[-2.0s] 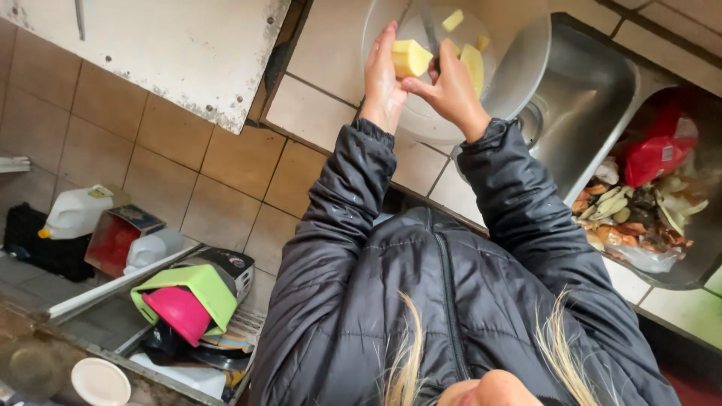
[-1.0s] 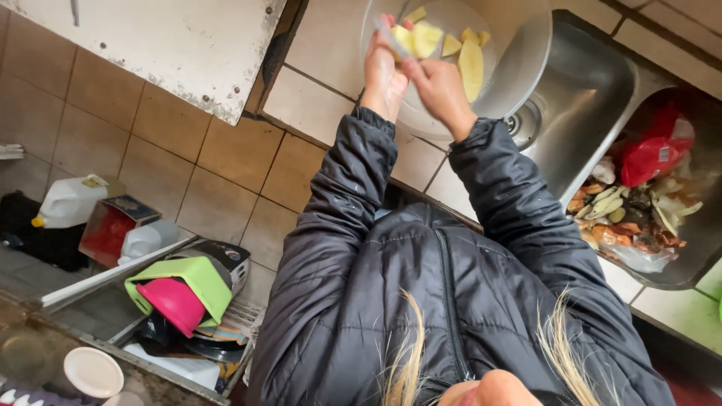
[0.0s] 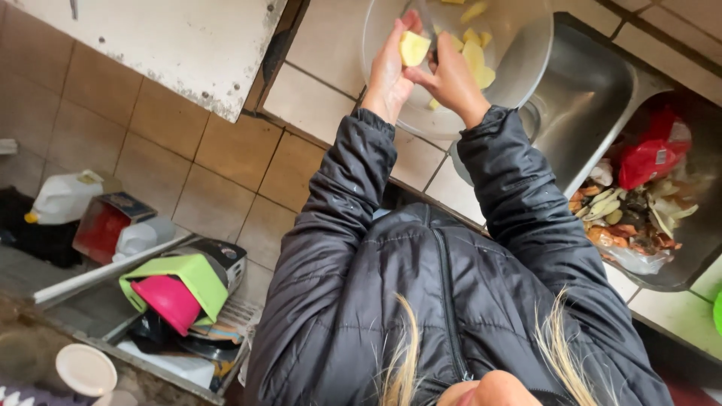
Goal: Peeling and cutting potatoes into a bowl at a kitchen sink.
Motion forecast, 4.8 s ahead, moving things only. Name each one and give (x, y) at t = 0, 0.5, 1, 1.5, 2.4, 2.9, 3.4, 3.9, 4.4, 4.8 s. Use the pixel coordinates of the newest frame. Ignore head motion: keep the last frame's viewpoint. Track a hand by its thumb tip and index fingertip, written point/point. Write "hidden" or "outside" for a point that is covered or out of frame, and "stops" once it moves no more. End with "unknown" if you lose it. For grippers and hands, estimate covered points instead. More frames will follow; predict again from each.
small kitchen knife: (432, 47) (394, 36) (515, 24) (534, 50) (457, 42) (432, 33) (409, 57) (426, 37) (421, 37) (408, 50)
long peeled potato half: (474, 61) (474, 61) (486, 74) (480, 58) (441, 79) (434, 75) (428, 63) (421, 67) (417, 62) (429, 52)
left hand: (395, 20)/(413, 14) (394, 38)/(411, 25) (473, 69)/(477, 44) (467, 72)/(463, 51) (420, 54)/(434, 70) (415, 51)/(424, 74) (405, 47)/(414, 59) (396, 42)/(411, 58) (397, 33)/(412, 54) (412, 41)/(422, 47)
right hand: (404, 71)/(435, 53) (408, 67)/(416, 72) (518, 29)/(516, 62) (530, 71)/(537, 77) (445, 74)/(448, 81) (428, 81)/(436, 80) (423, 86)/(426, 90) (418, 76)/(420, 69) (426, 69)/(428, 78) (416, 73)/(420, 79)

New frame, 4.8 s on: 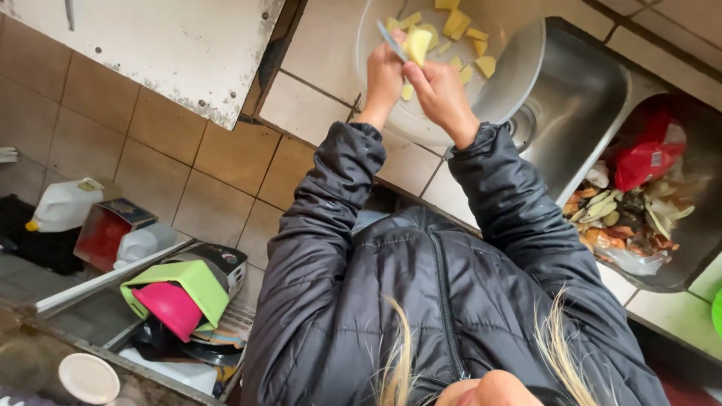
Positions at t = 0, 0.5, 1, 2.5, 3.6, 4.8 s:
small kitchen knife: (396, 47) (408, 52) (440, 49) (704, 230) outside (710, 175)
small whole potato: hidden hidden hidden (664, 209) (687, 208) (707, 184)
left hand: (400, 38)/(411, 44) (398, 52)/(404, 54) (395, 16)/(396, 31) (672, 222)/(682, 203) (685, 204)/(675, 198) (704, 178)/(693, 166)
right hand: (404, 69)/(409, 76) (409, 64)/(406, 64) (441, 66)/(432, 84) (683, 243)/(675, 244) (695, 222)/(709, 233) (693, 196)/(666, 207)

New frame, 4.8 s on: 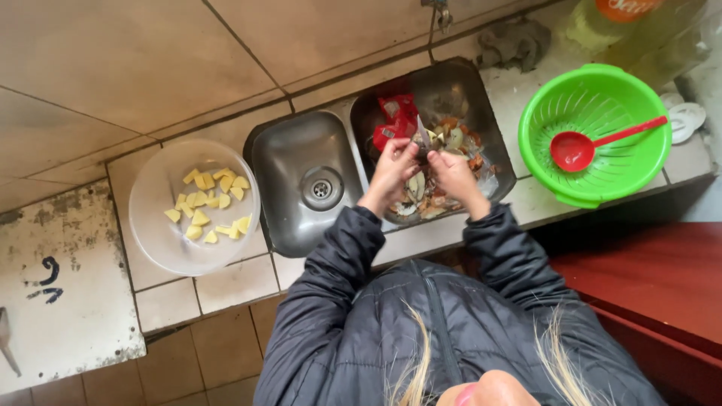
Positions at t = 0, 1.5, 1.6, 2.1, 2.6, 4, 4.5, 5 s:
small kitchen knife: (424, 135) (427, 159) (418, 143) (419, 139) (419, 140) (419, 147) (427, 145) (426, 141)
small whole potato: (422, 144) (415, 159) (413, 159) (421, 159) (419, 159) (416, 165) (410, 159) (423, 162)
left hand: (411, 146)/(407, 141) (405, 157)/(405, 144) (408, 160)/(403, 147) (411, 168)/(413, 144) (409, 166)/(408, 149) (415, 187)/(413, 145) (414, 170)/(416, 150) (416, 164)/(424, 158)
right hand: (430, 154)/(432, 171) (416, 166)/(423, 165) (417, 163)/(419, 164) (419, 167)/(424, 164) (408, 169)/(425, 160) (418, 175)/(426, 169) (432, 162)/(431, 174) (433, 155)/(435, 162)

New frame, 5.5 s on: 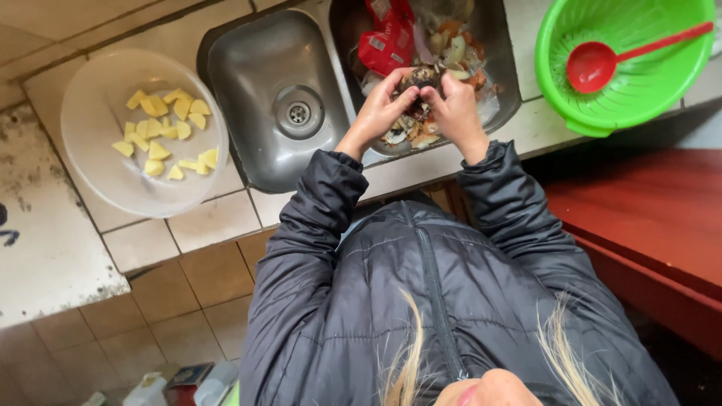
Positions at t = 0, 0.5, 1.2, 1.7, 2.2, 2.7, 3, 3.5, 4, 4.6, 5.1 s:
small kitchen knife: (440, 70) (412, 63) (386, 63) (388, 51) (368, 71) (370, 65) (378, 87) (367, 83) (366, 62) (366, 67) (367, 72)
small whole potato: (423, 81) (399, 74) (386, 64) (385, 81) (387, 89) (382, 97) (384, 89) (380, 90) (386, 83) (378, 94) (382, 81)
left hand: (416, 89)/(420, 73) (396, 95)/(401, 46) (393, 79)/(382, 50) (394, 106)/(376, 58) (390, 116)/(381, 62) (390, 125)/(380, 75) (392, 116)/(377, 62) (384, 109)/(375, 70) (368, 84)/(379, 80) (369, 80)/(379, 68) (369, 76)/(376, 61)
right hand: (419, 90)/(434, 91) (416, 64)/(423, 98) (397, 79)/(405, 85) (400, 87)/(398, 83) (391, 108)/(392, 88) (392, 115)/(398, 83) (394, 107)/(394, 96) (387, 110)/(394, 91) (386, 107)/(386, 82) (386, 79)/(402, 90) (385, 84)/(392, 77)

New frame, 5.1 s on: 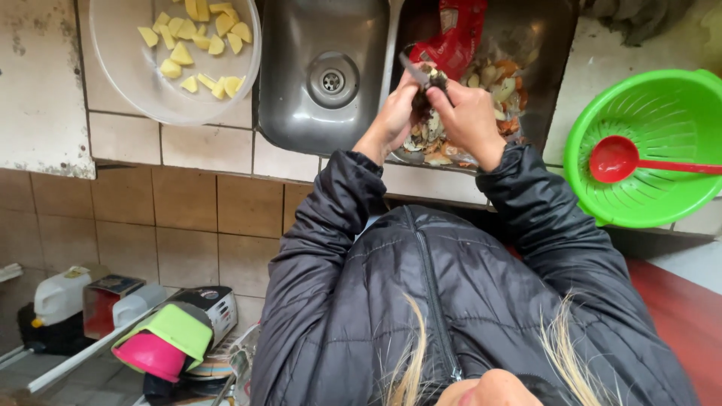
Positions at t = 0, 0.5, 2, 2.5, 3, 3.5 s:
small kitchen knife: (417, 73) (427, 63) hidden outside (545, 10) hidden
small whole potato: (426, 88) (433, 92) outside outside outside hidden
left hand: (417, 79)/(429, 67) (419, 73)/(424, 78) outside outside outside outside
right hand: (429, 93)/(438, 89) (422, 108)/(437, 96) unknown

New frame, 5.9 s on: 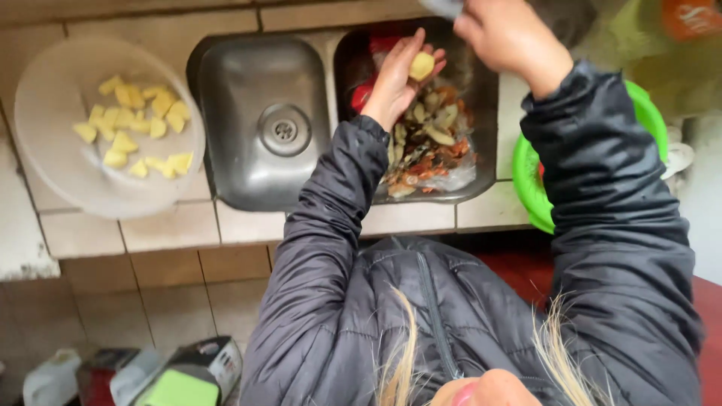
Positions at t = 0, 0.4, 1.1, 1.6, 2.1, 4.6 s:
small kitchen knife: hidden (394, 86) (367, 117) (378, 113) (373, 121) hidden
small whole potato: (421, 65) (386, 98) (376, 110) (377, 133) (377, 134) (459, 59)
left hand: (418, 34)/(422, 40) (364, 75)/(383, 76) (345, 104)/(368, 85) (345, 108)/(380, 88) (349, 103)/(370, 106) (464, 63)/(467, 50)

